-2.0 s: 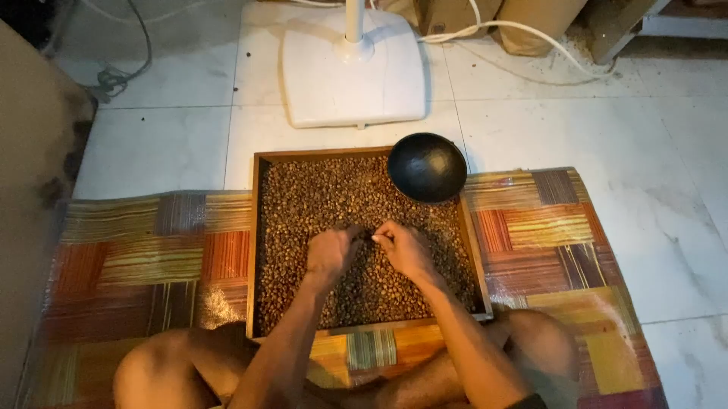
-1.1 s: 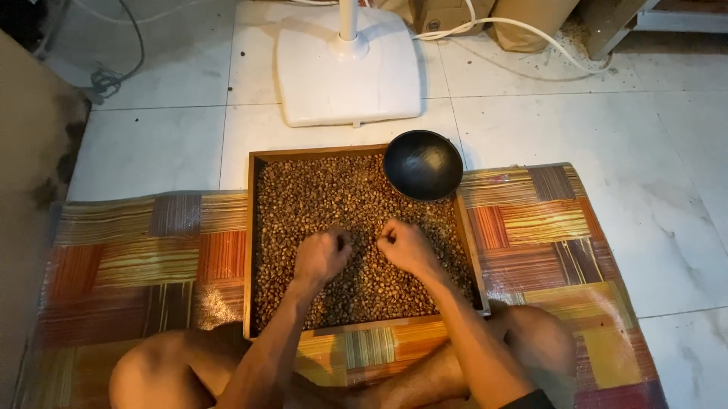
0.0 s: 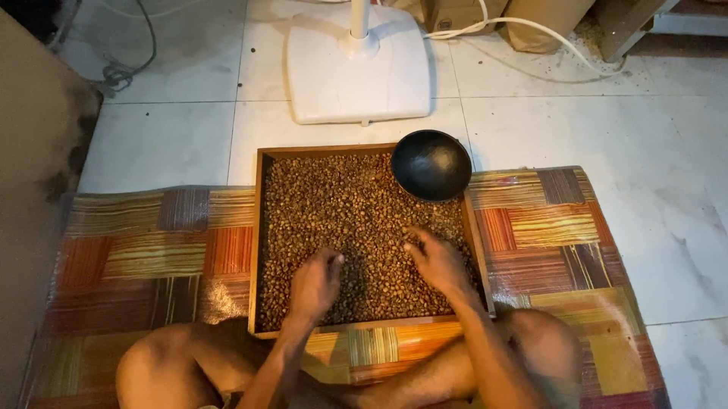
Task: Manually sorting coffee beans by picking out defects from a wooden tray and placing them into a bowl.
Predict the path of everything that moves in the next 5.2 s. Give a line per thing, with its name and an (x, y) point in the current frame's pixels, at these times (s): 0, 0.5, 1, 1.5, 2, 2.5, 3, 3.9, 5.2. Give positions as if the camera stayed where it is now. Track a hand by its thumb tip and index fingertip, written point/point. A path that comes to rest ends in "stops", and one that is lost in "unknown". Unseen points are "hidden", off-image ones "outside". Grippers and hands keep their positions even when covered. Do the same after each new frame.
left hand: (342, 262)/(341, 263) (358, 302)/(359, 297) (332, 226)/(344, 226) (338, 239)/(337, 241) (320, 238)/(336, 235) (337, 227)/(339, 220) (348, 214)/(344, 215) (332, 235)/(333, 233) (361, 250)/(360, 245)
right hand: (406, 250)/(409, 238) (395, 261)/(392, 252) (405, 237)/(396, 239) (352, 227)/(347, 227) (390, 209)/(382, 214) (379, 207)/(378, 217) (367, 212)/(364, 204) (391, 210)/(388, 218) (388, 230)/(389, 230)

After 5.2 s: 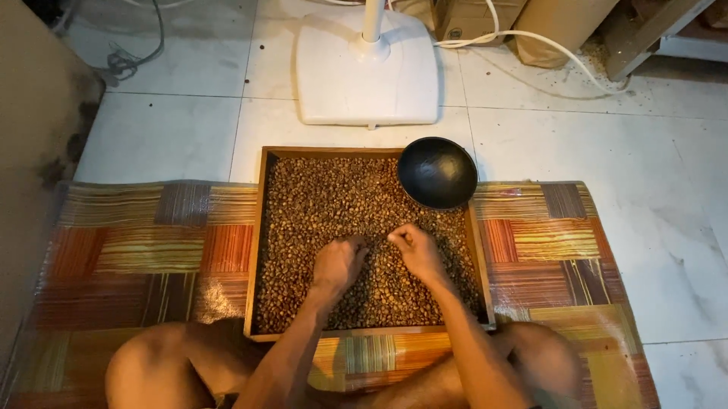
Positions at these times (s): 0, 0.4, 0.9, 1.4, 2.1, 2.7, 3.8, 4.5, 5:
left hand: (366, 255)/(364, 250) (347, 236)/(359, 241) (357, 281)/(353, 275) (342, 244)/(353, 250) (370, 294)/(371, 285) (337, 265)/(347, 262) (356, 272)/(360, 274) (349, 277)/(366, 273) (361, 276)/(370, 269)
right hand: (394, 235)/(393, 236) (386, 248)/(389, 245) (419, 238)/(408, 246) (405, 278)/(405, 276) (397, 283)/(394, 267) (393, 279)/(389, 274) (403, 273)/(409, 280) (408, 274)/(404, 270) (391, 267)/(389, 262)

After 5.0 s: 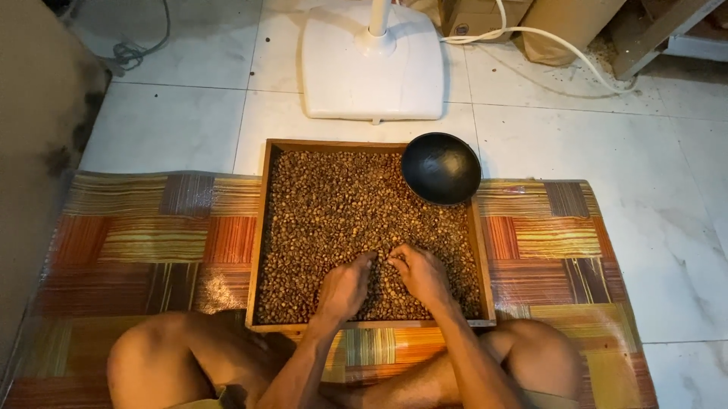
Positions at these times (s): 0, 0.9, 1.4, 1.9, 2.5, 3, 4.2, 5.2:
left hand: (364, 268)/(373, 262) (369, 261)/(369, 259) (327, 246)/(336, 253) (363, 265)/(364, 256) (327, 244)/(342, 252) (364, 264)/(366, 253) (379, 279)/(382, 276) (366, 278)/(365, 265)
right hand: (394, 260)/(392, 255) (407, 282)/(406, 274) (414, 253)/(414, 264) (411, 251)/(410, 239) (435, 237)/(428, 243) (426, 275)/(431, 271) (403, 257)/(404, 262) (425, 246)/(416, 246)

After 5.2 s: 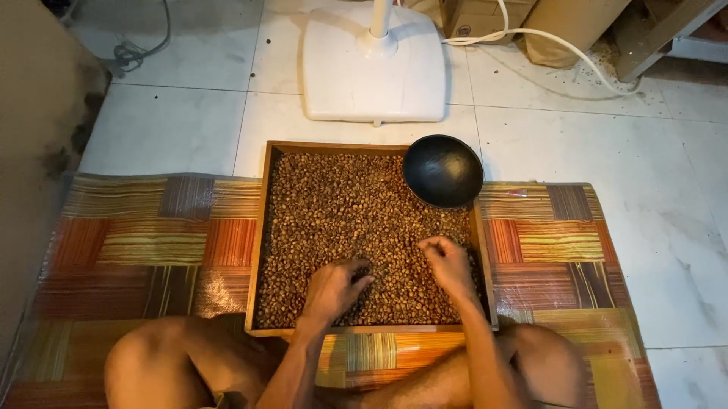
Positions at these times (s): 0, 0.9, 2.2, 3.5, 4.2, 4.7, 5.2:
small handful of defective coffee beans: hidden hidden hidden (399, 274) (421, 217) (435, 178) (435, 178)
left hand: (367, 282)/(366, 269) (354, 252)/(365, 253) (365, 263)/(364, 265) (344, 259)/(347, 260) (359, 265)/(365, 258) (337, 246)/(323, 217) (369, 233)/(355, 207)
right hand: (426, 250)/(418, 249) (388, 272)/(385, 272) (400, 261)/(405, 255) (403, 258)/(394, 260) (452, 165)/(448, 175) (451, 200)/(447, 207) (393, 227)/(400, 222)

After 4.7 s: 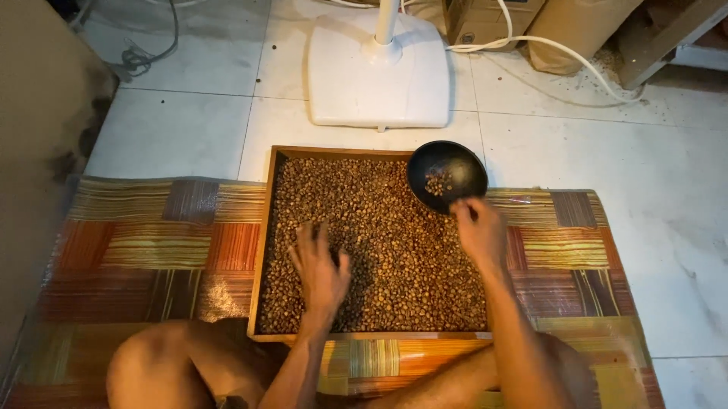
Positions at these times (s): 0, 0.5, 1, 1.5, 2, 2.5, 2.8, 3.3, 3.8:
left hand: (341, 250)/(327, 221) (372, 238)/(358, 211) (354, 247)/(374, 229) (383, 281)/(383, 264) (350, 258)/(356, 255) (383, 294)/(382, 288) (373, 264)/(364, 248) (368, 266)/(373, 255) (375, 271)/(377, 266)
right hand: (456, 205)/(451, 213) (396, 232)/(404, 227) (417, 255)/(405, 254) (394, 274)/(391, 262) (430, 266)/(420, 262) (406, 290)/(404, 286) (432, 263)/(423, 253) (433, 248)/(421, 248) (417, 265)/(415, 261)

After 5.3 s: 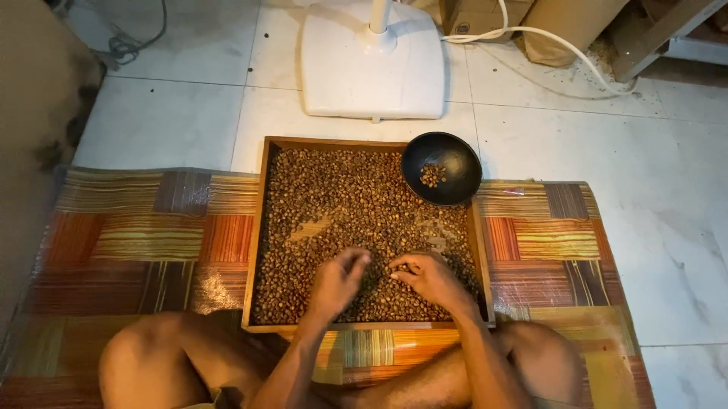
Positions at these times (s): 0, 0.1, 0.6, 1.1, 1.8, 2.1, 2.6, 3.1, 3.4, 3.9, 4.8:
left hand: (366, 266)/(368, 260) (376, 282)/(375, 271) (377, 279)/(381, 272) (382, 284)/(378, 278) (332, 254)/(335, 252) (362, 264)/(369, 260) (348, 254)/(352, 253) (361, 261)/(357, 247) (354, 252)/(355, 249) (368, 273)/(365, 268) (346, 260)/(362, 255)
right hand: (395, 273)/(389, 267) (398, 274)/(393, 268) (401, 266)/(396, 265) (389, 276)/(384, 267) (417, 240)/(409, 249) (390, 261)/(384, 255) (429, 243)/(420, 247) (391, 248)/(388, 237) (408, 241)/(404, 245) (387, 274)/(388, 270) (390, 247)/(384, 237)

